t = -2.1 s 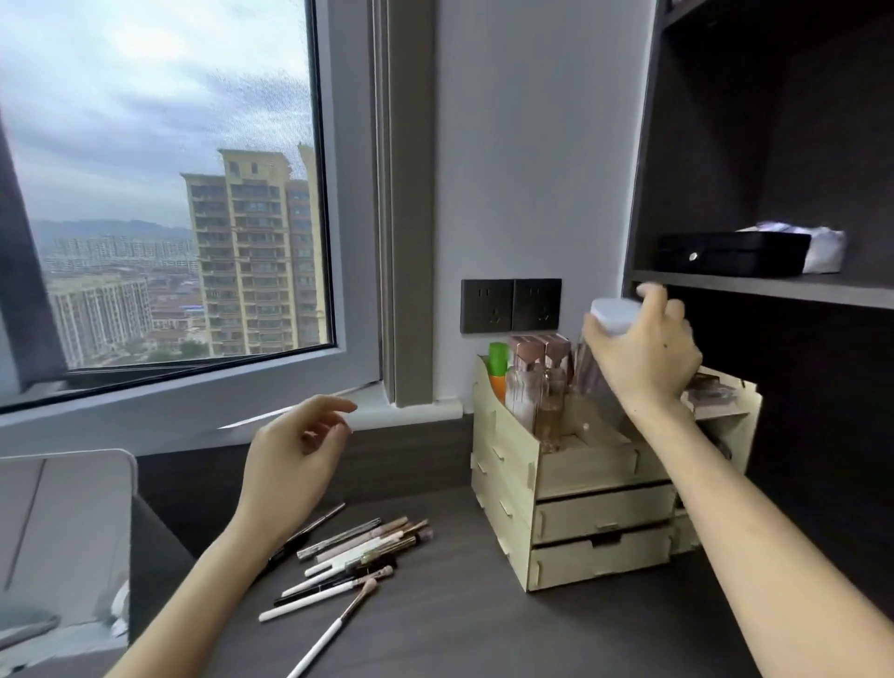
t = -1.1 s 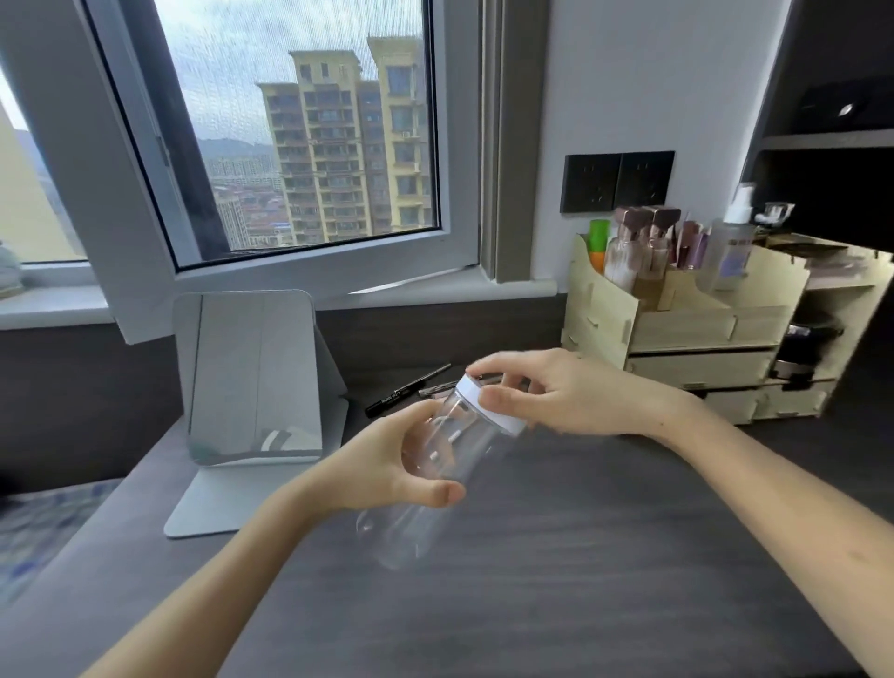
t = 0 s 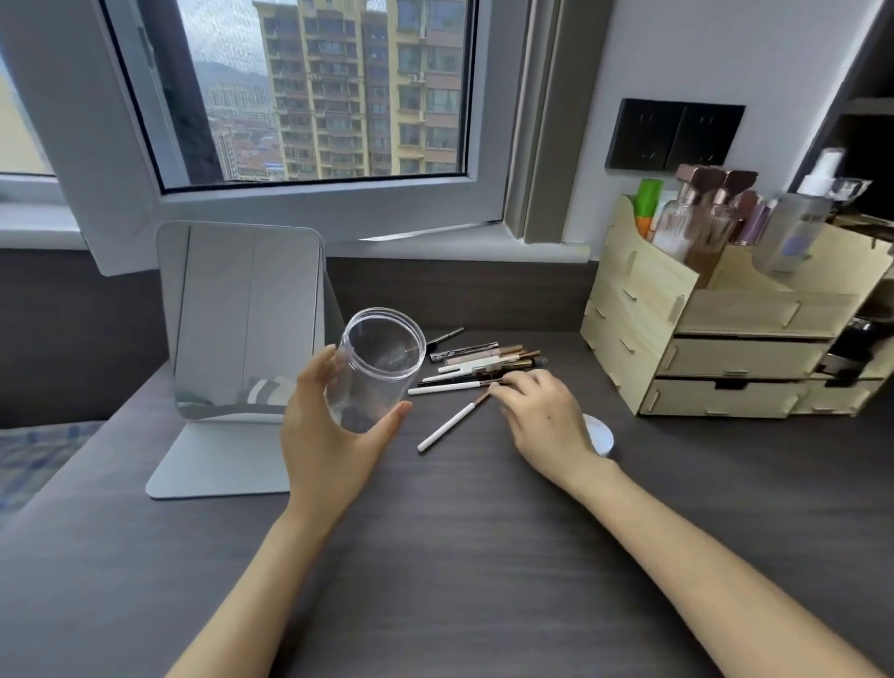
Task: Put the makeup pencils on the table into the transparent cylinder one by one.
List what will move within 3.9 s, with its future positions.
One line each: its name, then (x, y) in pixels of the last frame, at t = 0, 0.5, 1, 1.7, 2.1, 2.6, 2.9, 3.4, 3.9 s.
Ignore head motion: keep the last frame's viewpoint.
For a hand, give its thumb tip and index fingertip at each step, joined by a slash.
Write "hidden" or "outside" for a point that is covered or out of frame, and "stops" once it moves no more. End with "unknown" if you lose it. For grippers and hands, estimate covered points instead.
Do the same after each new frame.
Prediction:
transparent plastic cylinder: (367, 380) (375, 388) (402, 407) (372, 386) (376, 385) (398, 401) (381, 393) (394, 399) (386, 391)
white makeup brush with rose-gold tip: (455, 421) (454, 425) (419, 424) (383, 407) (386, 408) (409, 424) (393, 415) hidden hidden
white makeup brush with rose-gold ferrule: (450, 387) (450, 387) (450, 387) (450, 387) (472, 387) (449, 355) (476, 364) (405, 422) hidden
slim black makeup pencil: (480, 382) (480, 382) (480, 382) (480, 382) (480, 382) (480, 382) (480, 382) (472, 395) (464, 407)
left hand: (408, 404)/(339, 344) (396, 415)/(352, 348) (410, 426)/(384, 364) (388, 414)/(340, 355) (393, 417)/(345, 356) (402, 424)/(373, 363) (399, 424)/(357, 360) (406, 425)/(371, 364) (400, 423)/(359, 359)
right hand: (516, 421)/(499, 400) (503, 424)/(502, 422) (465, 408)/(462, 414) (491, 377)/(495, 366) (506, 376)/(508, 379) (508, 348)/(500, 358) (554, 325)/(544, 347) (485, 361)/(457, 390) (481, 406)/(478, 405)

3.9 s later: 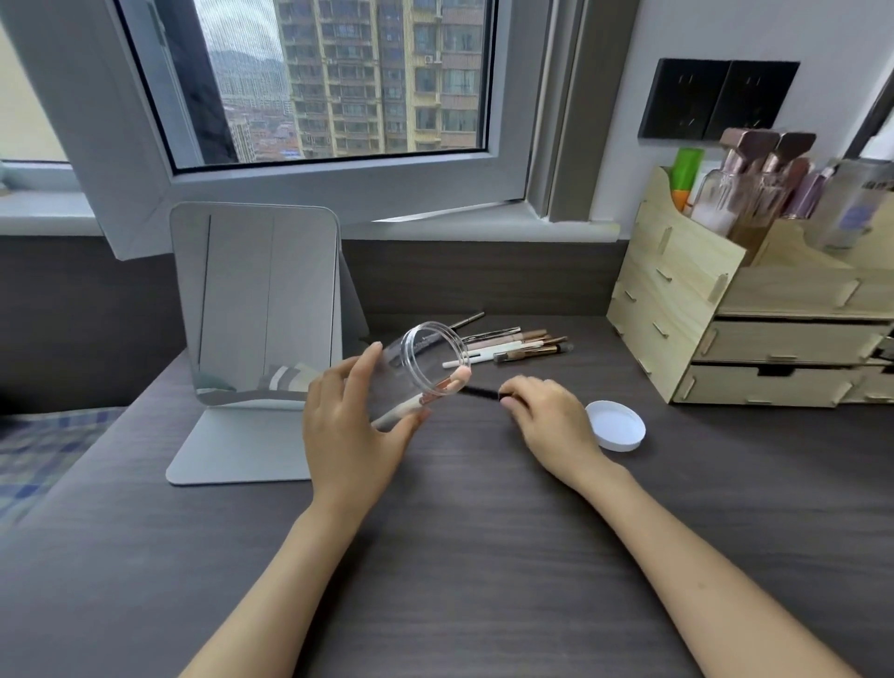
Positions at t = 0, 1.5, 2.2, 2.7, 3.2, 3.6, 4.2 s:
transparent plastic cylinder: (405, 377) (404, 379) (412, 382) (420, 395) (418, 385) (414, 381) (411, 384)
slim black makeup pencil: (486, 394) (406, 396) (420, 397) (424, 397) (428, 397) (424, 393) (421, 397)
gold makeup pencil with clear cap: (527, 354) (527, 354) (546, 331) (428, 414) (403, 413) stops
white makeup pencil: (485, 358) (485, 358) (485, 358) (485, 358) (485, 358) (480, 354) (541, 321)
left hand: (420, 410)/(378, 344) (413, 409)/(376, 346) (419, 407)/(385, 349) (437, 410)/(402, 351) (428, 406)/(392, 347) (423, 404)/(386, 346) (422, 409)/(384, 350)
right hand: (504, 393)/(501, 393) (568, 358)/(561, 341) (593, 341)/(581, 338) (454, 403)/(457, 408) (544, 350)/(535, 346) (517, 355)/(522, 343) (608, 336)/(595, 342)

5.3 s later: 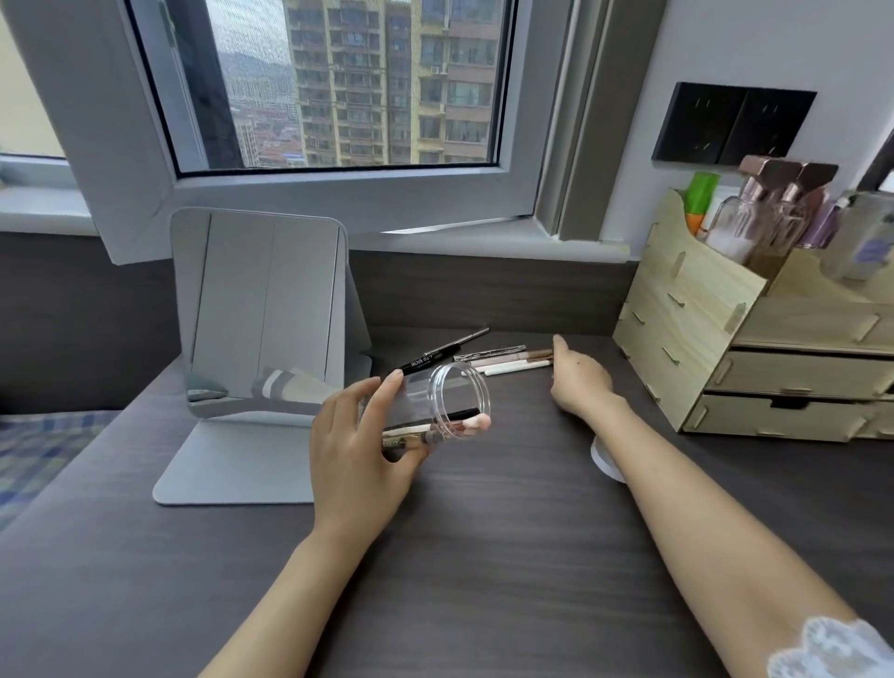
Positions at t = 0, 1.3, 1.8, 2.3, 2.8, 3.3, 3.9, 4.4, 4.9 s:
white makeup brush with pink ferrule: (515, 368) (486, 409) (437, 423) hidden hidden hidden hidden hidden hidden
white slim makeup brush: (503, 363) (503, 363) (503, 363) (503, 373) (565, 348) (433, 425) hidden hidden hidden
pale pink makeup pencil: (514, 358) (514, 358) (514, 358) (514, 358) (514, 358) (514, 358) (518, 382) (528, 401) (423, 411)
right hand: (562, 373)/(559, 336) (541, 404)/(544, 410) (551, 360)/(540, 362) (539, 368)/(534, 363) (623, 364)/(607, 361) (458, 407)/(473, 416) (547, 378)/(549, 378) (557, 391)/(547, 389) (484, 359)/(475, 391)

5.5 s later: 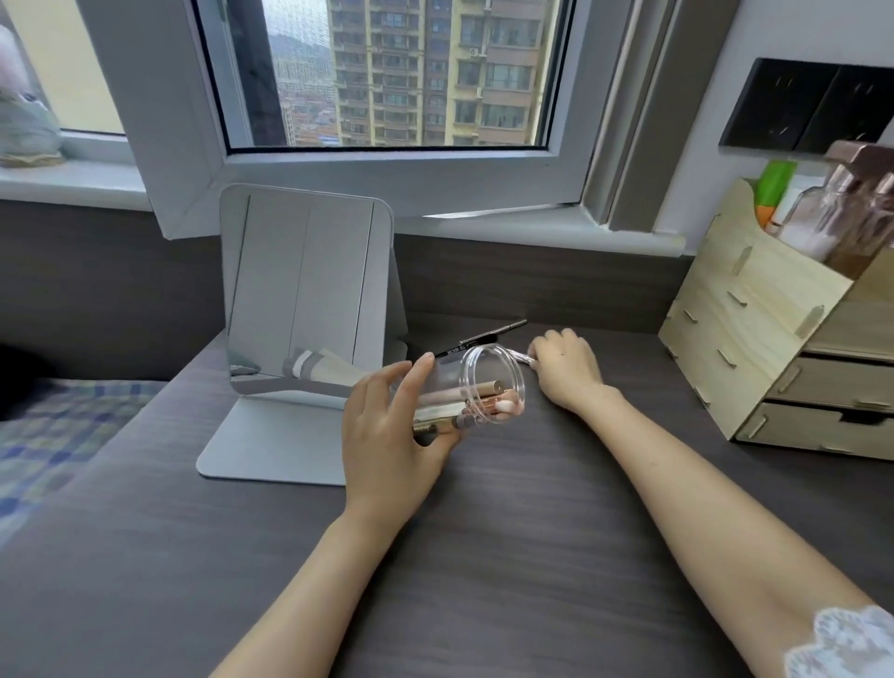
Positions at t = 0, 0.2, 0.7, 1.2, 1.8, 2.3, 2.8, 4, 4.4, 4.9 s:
transparent plastic cylinder: (455, 393) (455, 393) (459, 401) (452, 398) (445, 383) (448, 388) (471, 411) (467, 405) (467, 411) (468, 400)
silver makeup pencil: (518, 356) (542, 335) (548, 390) (460, 399) hidden hidden hidden hidden hidden hidden
black makeup pencil with white lettering: (467, 345) (467, 345) (467, 345) (467, 345) (504, 343) (533, 342) (523, 410) (451, 406) (450, 416) (447, 406)
thin metallic makeup pencil: (504, 328) (504, 328) (504, 328) (504, 328) (504, 328) (504, 328) (504, 328) (627, 371) (528, 400) hidden
left hand: (463, 418)/(429, 354) (462, 418)/(427, 354) (467, 420)/(436, 358) (465, 423)/(433, 356) (458, 412)/(413, 346) (457, 419)/(419, 349) (476, 431)/(451, 363) (472, 433)/(446, 361) (485, 439)/(454, 365) (481, 433)/(445, 358)
right hand: (542, 356)/(539, 354) (557, 354)/(551, 355) (551, 394)/(572, 393) (511, 386)/(490, 374) (479, 354)/(476, 341) (563, 355)/(552, 347) (555, 410)/(581, 418) (676, 385)/(663, 387) (515, 398)/(531, 389) (610, 420)/(608, 395)

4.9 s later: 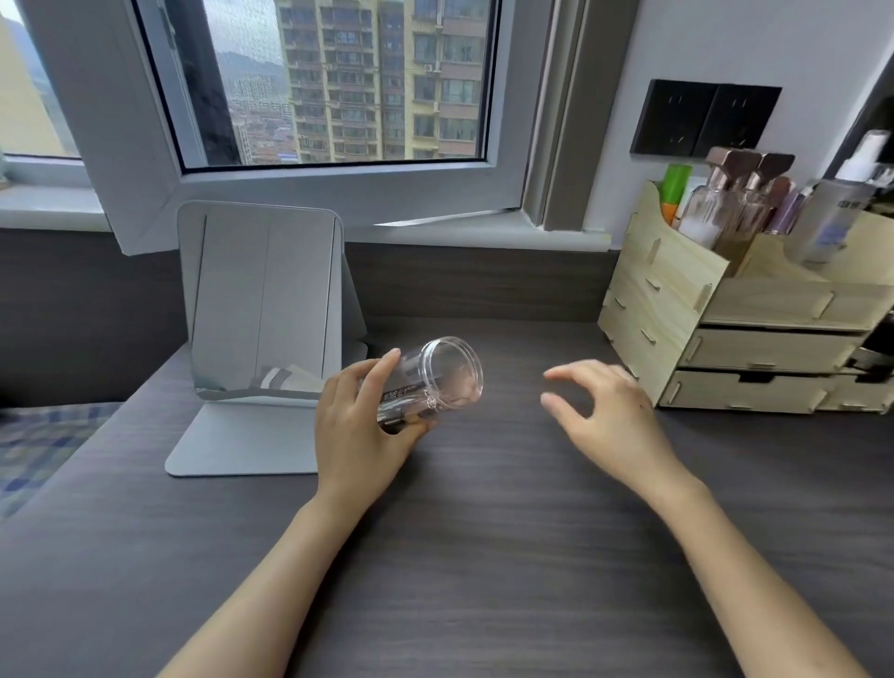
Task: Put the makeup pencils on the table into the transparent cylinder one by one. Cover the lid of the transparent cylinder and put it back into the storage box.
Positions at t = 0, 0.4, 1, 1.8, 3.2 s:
transparent plastic cylinder: (419, 384) (420, 386) (444, 431) (464, 471) (836, 213)
white round lid: (606, 432) (596, 428) (524, 405) (557, 410) outside
left hand: (433, 414)/(396, 348) (434, 418)/(400, 352) (470, 478)/(453, 382) (498, 496)/(494, 415) (567, 271)/(561, 253)
right hand: (543, 392)/(541, 371) (573, 442)/(605, 384) (502, 445)/(487, 349) (478, 347)/(482, 341) (868, 138)/outside

